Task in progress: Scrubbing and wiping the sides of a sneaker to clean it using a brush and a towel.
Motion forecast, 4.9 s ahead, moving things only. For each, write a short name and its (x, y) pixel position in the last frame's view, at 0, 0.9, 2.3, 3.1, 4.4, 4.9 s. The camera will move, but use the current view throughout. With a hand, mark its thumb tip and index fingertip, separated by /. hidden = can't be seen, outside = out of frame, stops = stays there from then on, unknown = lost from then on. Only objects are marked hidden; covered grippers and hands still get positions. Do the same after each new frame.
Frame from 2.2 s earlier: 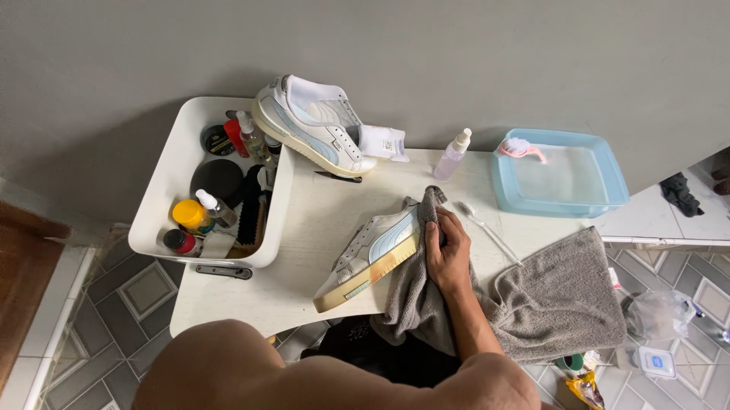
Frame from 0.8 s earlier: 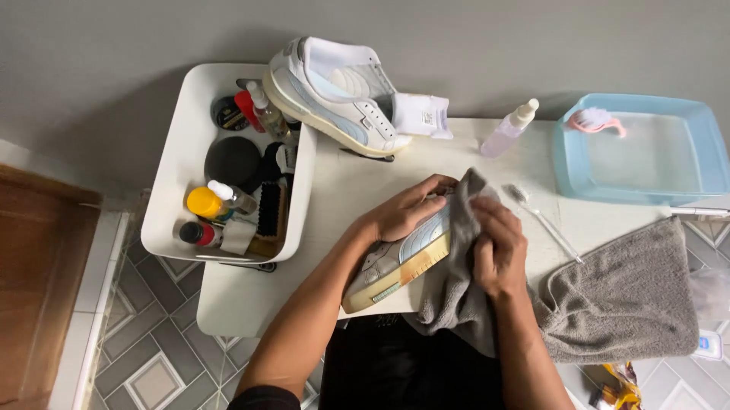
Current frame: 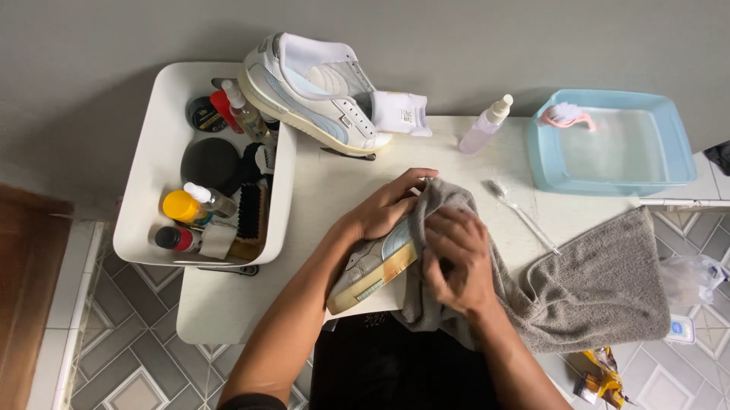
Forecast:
grey towel: (447, 310) (447, 310) (459, 295) (456, 305) stops
right hand: (429, 251)/(419, 237) (427, 249)/(420, 238) (452, 209)/(451, 207) (425, 242)/(425, 241) (428, 229)/(428, 229) (430, 226)/(431, 227)

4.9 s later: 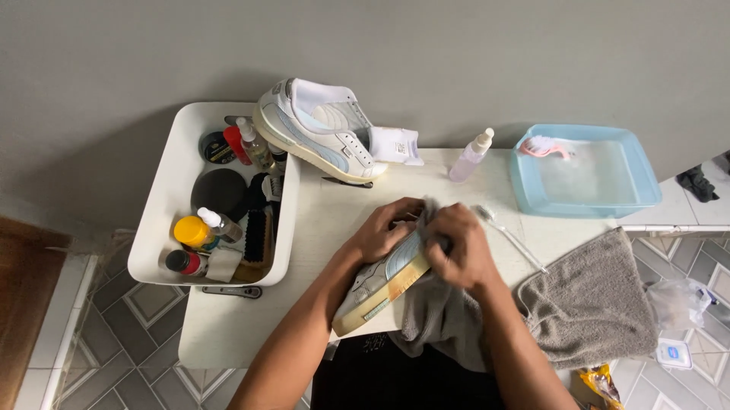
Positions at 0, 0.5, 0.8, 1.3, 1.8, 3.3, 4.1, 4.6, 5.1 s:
right hand: (426, 245)/(427, 246) (434, 240)/(435, 239) (429, 247)/(426, 243) (426, 244)/(429, 244) (439, 228)/(439, 230) (421, 248)/(428, 251) (441, 221)/(442, 226) (418, 258)/(424, 256) (442, 219)/(445, 225)

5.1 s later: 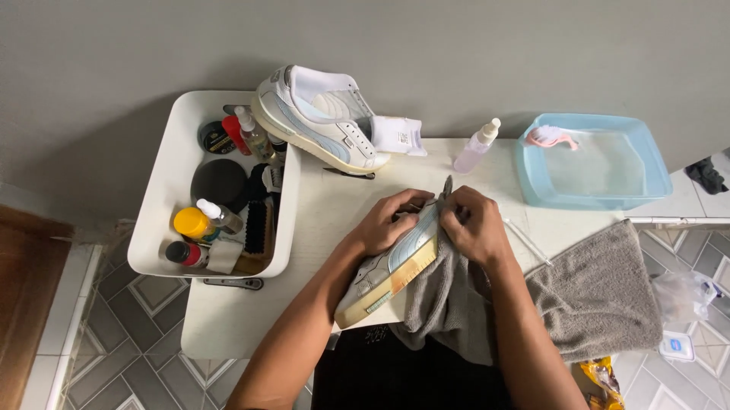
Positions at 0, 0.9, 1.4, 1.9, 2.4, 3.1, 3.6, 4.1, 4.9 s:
right hand: (443, 212)/(446, 218) (433, 233)/(437, 231) (429, 243)/(434, 241) (435, 227)/(440, 225) (425, 240)/(432, 240) (419, 241)/(429, 240) (428, 227)/(440, 229) (424, 243)/(432, 242) (445, 210)/(448, 216)

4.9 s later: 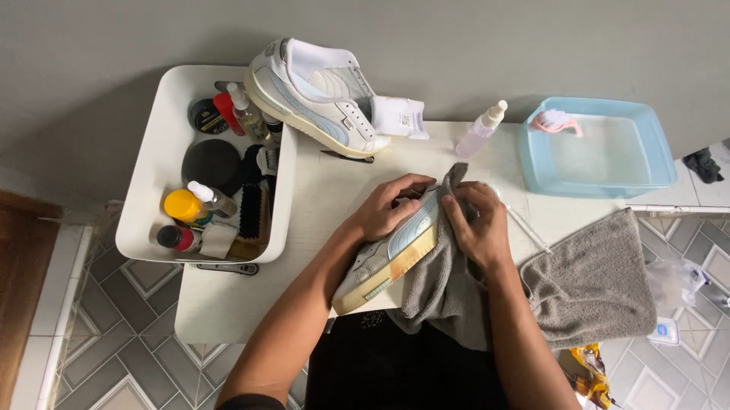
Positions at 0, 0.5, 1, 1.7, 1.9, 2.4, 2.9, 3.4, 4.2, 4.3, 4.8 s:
white and light blue sneaker: (391, 253) (382, 262) (386, 254) (379, 262) (389, 254) (383, 258) (387, 258) (387, 257) (383, 262) (380, 260) (388, 255)
grey towel: (454, 289) (455, 306) (454, 297) (449, 308) (454, 296) (450, 303) (450, 301) (450, 300) (449, 308) (449, 307) (451, 301)
right hand: (446, 198)/(448, 204) (423, 233)/(423, 234) (430, 221)/(432, 221) (418, 245)/(423, 240) (439, 217)/(441, 211) (431, 229)/(429, 228) (428, 225)/(429, 214) (440, 224)/(436, 207) (423, 236)/(419, 223) (425, 243)/(421, 230) (436, 222)/(435, 209)

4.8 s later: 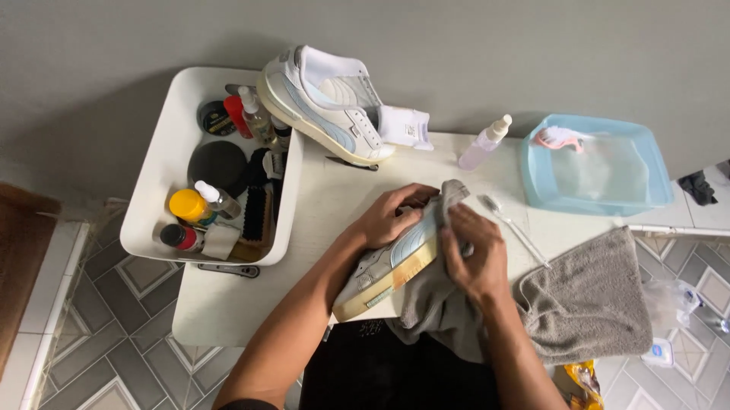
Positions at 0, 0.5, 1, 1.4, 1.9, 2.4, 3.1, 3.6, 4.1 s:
white and light blue sneaker: (390, 262) (391, 264) (383, 273) (389, 267) (379, 275) (394, 262) (378, 276) (388, 270) (375, 277)
grey towel: (452, 310) (453, 307) (448, 320) (451, 312) (446, 321) (453, 303) (427, 322) (450, 316) (425, 324)
right hand: (439, 231)/(438, 218) (440, 227)/(436, 209) (424, 255)/(420, 240) (442, 235)/(436, 221) (421, 258)/(416, 244) (458, 224)/(451, 214) (418, 271)/(414, 255) (439, 253)/(433, 235) (408, 278)/(400, 258)

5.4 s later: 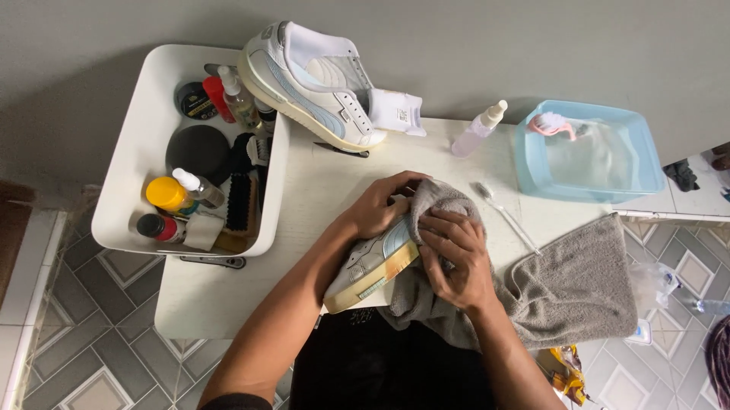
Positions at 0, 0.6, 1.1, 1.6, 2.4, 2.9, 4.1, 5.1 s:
white and light blue sneaker: (374, 262) (378, 258) (389, 249) (383, 254) (382, 252) (396, 246) (393, 247) (390, 246)
grey towel: (439, 313) (444, 304) (450, 294) (447, 297) (443, 299) (453, 287) (454, 285) (451, 276)
right hand: (420, 246)/(415, 236) (429, 236)/(423, 231) (452, 212)/(446, 207) (442, 223)/(431, 219) (441, 224)/(433, 223) (474, 208)/(468, 214) (473, 208)/(468, 217) (456, 200)/(451, 198)

